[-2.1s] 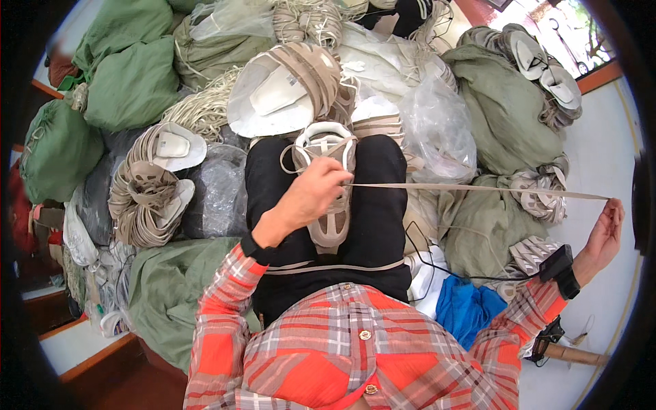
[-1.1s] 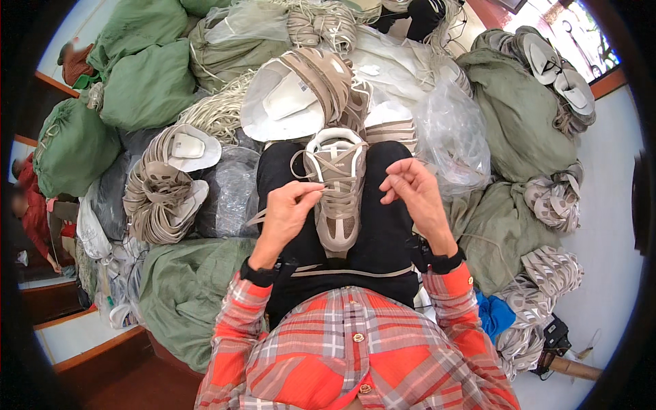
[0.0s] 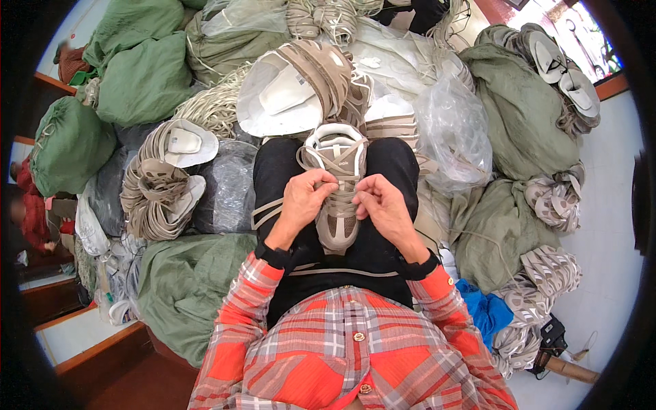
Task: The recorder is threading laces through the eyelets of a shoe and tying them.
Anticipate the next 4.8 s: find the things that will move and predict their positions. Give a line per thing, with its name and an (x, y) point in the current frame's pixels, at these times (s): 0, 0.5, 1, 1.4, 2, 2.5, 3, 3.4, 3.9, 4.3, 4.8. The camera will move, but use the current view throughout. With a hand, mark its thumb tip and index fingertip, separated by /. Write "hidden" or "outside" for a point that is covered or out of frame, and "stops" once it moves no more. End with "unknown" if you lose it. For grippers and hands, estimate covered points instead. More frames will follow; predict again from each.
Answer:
flat beige shoelace: (269, 209) (272, 210) (327, 186) (323, 187) (362, 188) (410, 187) (384, 221) (365, 226) (365, 226) (349, 187) (351, 185)
left hand: (332, 185)/(331, 184) (334, 184)/(329, 167) (319, 192)/(314, 187) (309, 193)/(301, 199) (311, 251)/(295, 260) (326, 206)/(333, 195) (401, 248)/(405, 242) (343, 194)/(342, 178) (343, 198)/(350, 181) (344, 175)/(350, 177) (334, 174)/(331, 166)
right hand: (362, 195)/(358, 190) (350, 191)/(343, 176) (385, 187)/(380, 172) (349, 189)/(351, 183) (417, 192)/(423, 186) (493, 194)/(498, 199) (541, 192)/(540, 182) (370, 190)/(367, 186) (366, 187)/(367, 185) (360, 187)/(364, 184) (358, 207)/(366, 202)

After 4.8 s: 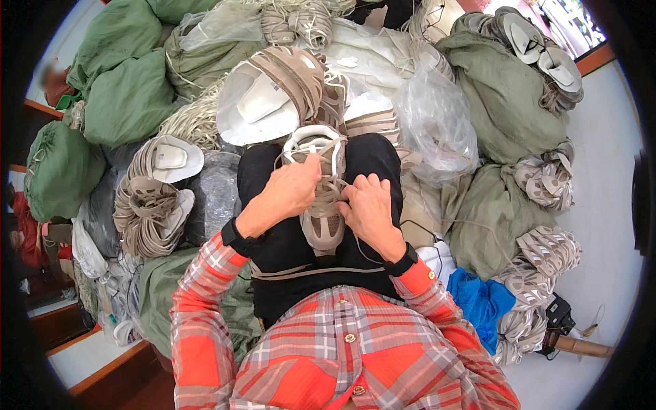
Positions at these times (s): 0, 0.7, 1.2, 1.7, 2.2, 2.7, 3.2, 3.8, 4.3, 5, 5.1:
flat beige shoelace: (333, 184) (208, 191) (272, 243) (252, 229) (251, 227) (266, 194) (354, 146) (380, 154) (409, 214) (424, 177) (440, 181)
left hand: (315, 175)/(311, 168) (70, 222)/(69, 226) (238, 191)/(250, 188) (290, 186)/(288, 187) (293, 181)/(291, 185) (215, 211)/(220, 210) (290, 193)/(290, 198) (282, 195)/(288, 189) (281, 148)/(284, 142) (316, 177)/(320, 162) (363, 184)/(369, 172)
right hand: (342, 205)/(349, 200) (339, 181)/(339, 175) (296, 233)/(298, 223) (314, 185)/(311, 172) (310, 177)/(308, 178) (336, 137)/(337, 140) (449, 112)/(442, 112) (519, 117)/(519, 113) (557, 206)/(549, 195) (535, 182)/(529, 175) (531, 186)/(525, 179)

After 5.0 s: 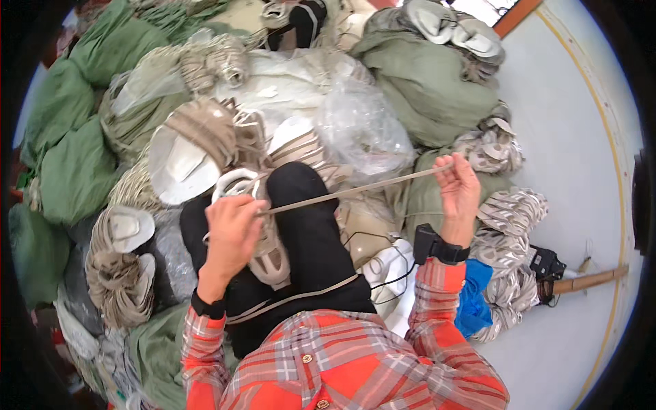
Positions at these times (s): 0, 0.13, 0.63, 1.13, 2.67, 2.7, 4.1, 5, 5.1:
taupe sneaker upper: (258, 230) (251, 229) (254, 224) (255, 227) (242, 242) (243, 241) (249, 249) (238, 228) (239, 245)
flat beige shoelace: (343, 193) (365, 191) (269, 248) (293, 272) (195, 240) (196, 239) (230, 241) (212, 227) (227, 225)
left hand: (245, 220)/(244, 206) (290, 215)/(291, 202) (319, 283)/(321, 273) (243, 223)/(242, 214) (183, 234)/(179, 236) (182, 237)/(178, 238) (233, 200)/(232, 197) (216, 236)/(215, 227) (196, 209)/(192, 201)
right hand: (465, 159)/(458, 154) (462, 163)/(454, 159) (330, 182)/(326, 179) (273, 205)/(274, 205) (263, 260)/(277, 252) (267, 259)/(279, 252) (240, 217)/(235, 213) (251, 238)/(245, 221) (238, 190)/(245, 174)

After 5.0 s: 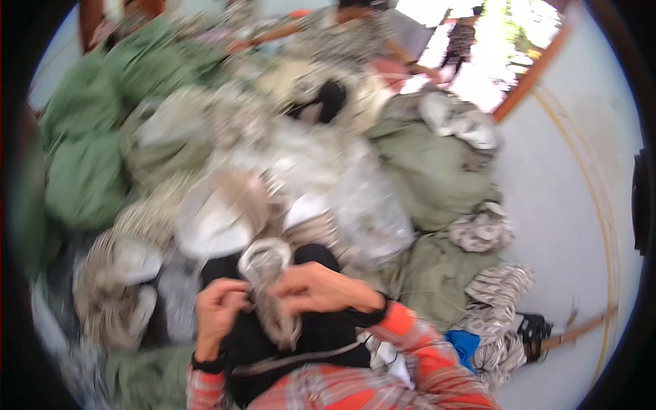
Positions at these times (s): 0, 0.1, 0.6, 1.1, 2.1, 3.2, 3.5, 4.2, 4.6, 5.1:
taupe sneaker upper: (273, 293) (271, 307) (271, 307) (271, 307) hidden hidden hidden hidden hidden hidden
flat beige shoelace: (266, 292) (281, 292) (281, 292) hidden hidden hidden hidden hidden hidden hidden
taupe sneaker upper: hidden hidden hidden (240, 282) (277, 293) (273, 297) (274, 287) (276, 294) (266, 301) (224, 299)
stack of nested shoe uppers: (221, 213) (221, 213) (217, 227) (224, 211) (212, 231) stops
left hand: (246, 295)/(247, 288) (225, 266)/(221, 258) (260, 242)/(256, 230) (194, 229)/(186, 209) (186, 236)/(172, 223) (253, 280)/(250, 278) (257, 268)/(254, 267) (250, 290)/(241, 280) (237, 269)/(240, 269) (193, 266)/(203, 261)
right hand: (283, 303)/(276, 288) (269, 259)/(273, 244) (269, 265)/(260, 248) (241, 253)/(233, 246) (286, 249)/(280, 244) (280, 272)/(277, 257) (291, 267)/(278, 250) (281, 274)/(272, 249) (285, 265)/(281, 268) (253, 297)/(250, 292)

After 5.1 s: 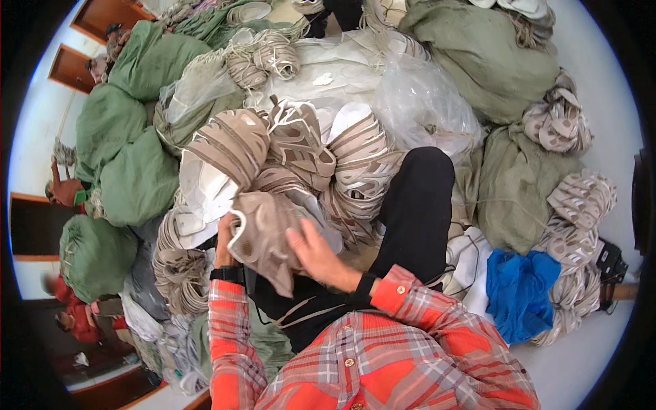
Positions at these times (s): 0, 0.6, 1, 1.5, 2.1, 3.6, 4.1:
taupe sneaker upper: (269, 238) (308, 205) (328, 202) (332, 214) (345, 210) (324, 225) (324, 225)
flat beige shoelace: (308, 317) (308, 317) (308, 317) (308, 317) (308, 317) (333, 301) (319, 314)
left hand: (228, 213)/(241, 205) (263, 158)/(272, 158) (275, 175)/(289, 169) (290, 184)/(302, 165) (308, 176)/(311, 171) (305, 288)/(300, 280) (276, 292)/(273, 285)
right hand: (289, 232)/(290, 225) (350, 191)/(333, 188) (349, 172)/(337, 181) (356, 178)/(344, 176) (350, 163)/(359, 163) (381, 291)/(382, 287) (393, 291)/(393, 288)

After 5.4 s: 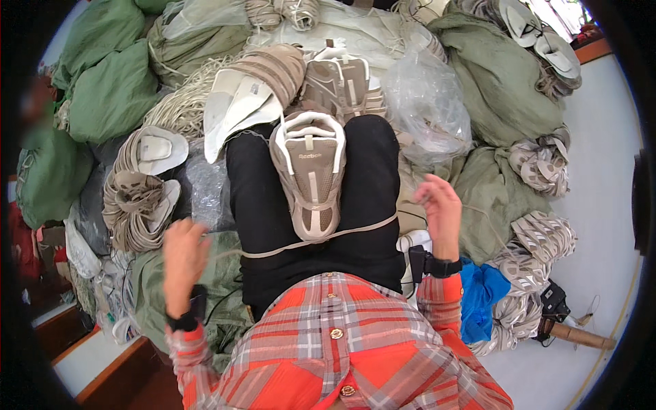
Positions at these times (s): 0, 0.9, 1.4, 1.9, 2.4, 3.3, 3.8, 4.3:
taupe sneaker upper: (311, 176) (314, 173) (305, 159) (302, 174) (314, 169) (313, 175) stops
flat beige shoelace: (318, 240) (380, 224) (377, 210) (374, 222) (376, 216) (301, 203) (304, 206) (316, 202)
left hand: (212, 243)/(209, 236) (320, 214)/(299, 211) (318, 213)/(301, 211) (313, 221)/(298, 217) (319, 216)/(303, 211) (223, 196)/(219, 196) (102, 229)/(98, 225) (125, 239)/(129, 227)
right hand: (423, 189)/(418, 177) (331, 213)/(332, 208) (326, 216)/(324, 205) (316, 221)/(315, 209) (329, 206)/(329, 201) (363, 230)/(359, 218) (489, 206)/(480, 191) (464, 218)/(459, 210)

